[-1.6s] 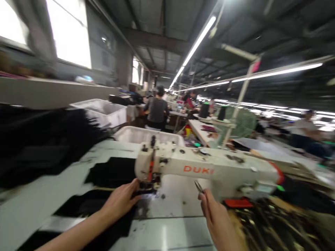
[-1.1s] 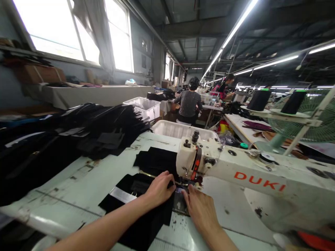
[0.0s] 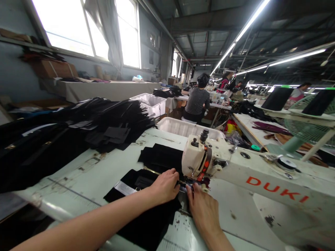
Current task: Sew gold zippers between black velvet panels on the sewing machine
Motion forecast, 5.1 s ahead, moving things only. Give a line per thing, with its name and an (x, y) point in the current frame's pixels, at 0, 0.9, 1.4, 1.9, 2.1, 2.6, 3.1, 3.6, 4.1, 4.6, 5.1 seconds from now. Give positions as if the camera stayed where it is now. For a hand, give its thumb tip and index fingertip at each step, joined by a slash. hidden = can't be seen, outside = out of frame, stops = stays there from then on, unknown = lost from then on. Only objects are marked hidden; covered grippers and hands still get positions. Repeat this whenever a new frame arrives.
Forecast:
small thread snips: hidden hidden hidden hidden hidden hidden hidden (167, 207) (177, 186) (176, 186) (167, 191)
left hand: (179, 186)/(179, 183) (175, 183)/(176, 184) (176, 185)/(175, 183) (176, 184)/(174, 184) (176, 183)/(174, 184) (171, 182)/(169, 183) (168, 183)/(167, 185) (178, 185)/(169, 186) (173, 183)/(171, 185) (171, 184)/(171, 185) (165, 183)/(159, 191)
right hand: (191, 187)/(192, 190) (185, 186)/(187, 191) (184, 187)/(186, 189) (184, 187)/(186, 190) (183, 186)/(185, 190) (181, 185)/(183, 189) (180, 184)/(181, 189) (169, 209)/(166, 204) (178, 186)/(180, 190) (177, 186)/(178, 191) (168, 197)/(162, 197)

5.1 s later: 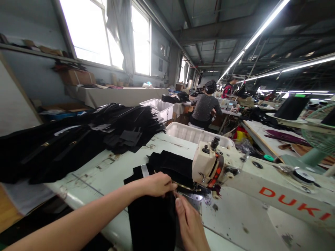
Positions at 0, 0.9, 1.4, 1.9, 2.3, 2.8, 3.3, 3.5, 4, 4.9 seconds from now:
black velvet panel with strap and white label: (151, 211) (145, 212) (138, 211) (128, 208) (124, 211) (106, 217) (111, 224) (110, 226) (87, 232) (86, 242)
small thread snips: (177, 195) (179, 192) (178, 189) (173, 191) (172, 190) (174, 196) (161, 192) (161, 193) (165, 190) (154, 196)
left hand: (175, 187)/(169, 195) (176, 190)/(173, 191) (170, 189)/(165, 189) (163, 189)/(156, 190) (163, 190)/(157, 191) (147, 201)/(142, 200) (156, 190)/(154, 194) (155, 192)/(154, 196) (140, 193)/(139, 194) (139, 197)/(146, 196)
right hand: (179, 201)/(172, 200) (182, 191)/(184, 197) (181, 191)/(184, 198) (173, 189)/(177, 195) (172, 189)/(176, 195) (177, 195)/(172, 206) (161, 195)/(166, 200) (162, 195)/(166, 200) (163, 193)/(168, 200) (155, 196)/(159, 202)

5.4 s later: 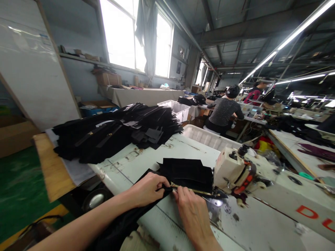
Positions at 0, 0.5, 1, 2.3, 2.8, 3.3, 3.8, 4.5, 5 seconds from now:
black velvet panel with strap and white label: (123, 218) (120, 218) (121, 212) (122, 215) (120, 215) (121, 216) (128, 214) (136, 212) (137, 215)
small thread snips: (175, 190) (176, 194) (177, 193) (177, 194) (179, 194) (176, 194) (177, 198) (180, 195) (175, 190)
right hand: (178, 191)/(178, 198) (178, 194)/(178, 201) (180, 193)/(181, 201) (180, 194)/(179, 202) (181, 195)/(182, 202) (179, 195)/(179, 199) (178, 198)/(179, 205) (180, 192)/(183, 201) (178, 191)/(178, 195)

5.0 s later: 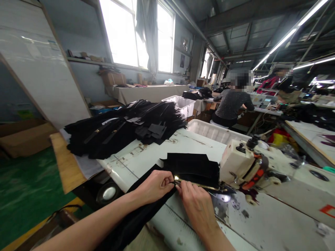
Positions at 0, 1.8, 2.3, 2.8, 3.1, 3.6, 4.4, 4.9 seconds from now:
black velvet panel with strap and white label: (136, 209) hidden hidden (133, 180) stops
black velvet panel with gold zipper: (192, 170) (192, 170) (209, 204) (226, 238) outside outside outside outside

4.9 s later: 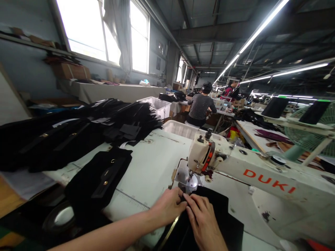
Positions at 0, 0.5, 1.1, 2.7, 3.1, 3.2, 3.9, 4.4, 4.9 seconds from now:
black velvet panel with strap and white label: (100, 181) (96, 184) (164, 204) hidden hidden (154, 193) (172, 189) (173, 182) (173, 176)
black velvet panel with gold zipper: (204, 223) (208, 219) (212, 213) hidden (215, 215) (213, 214) (214, 206) (213, 201) (213, 198)
left hand: (184, 204)/(184, 204) (131, 158)/(133, 152) (176, 189)/(182, 172) unknown

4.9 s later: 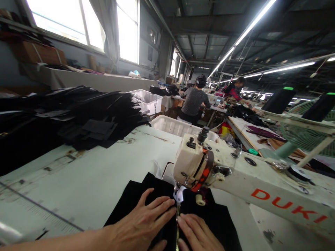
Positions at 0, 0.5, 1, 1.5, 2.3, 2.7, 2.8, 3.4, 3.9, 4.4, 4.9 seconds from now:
left hand: (161, 241)/(179, 215) (158, 241)/(180, 214) (162, 242)/(181, 213) (159, 244)/(178, 211) (159, 248)/(181, 209) (161, 246)/(181, 212) (160, 246)/(180, 212) (166, 239)/(181, 204) (169, 229)/(180, 200) (169, 227)/(182, 199) (166, 229)/(181, 200)
right hand: (185, 235)/(178, 219) (184, 234)/(178, 218) (183, 233)/(178, 215) (181, 232)/(177, 214) (181, 230)/(177, 214) (183, 232)/(178, 215) (184, 233)/(178, 215) (179, 226)/(177, 206) (179, 220)/(177, 201) (179, 217)/(177, 199) (181, 217)/(178, 198)

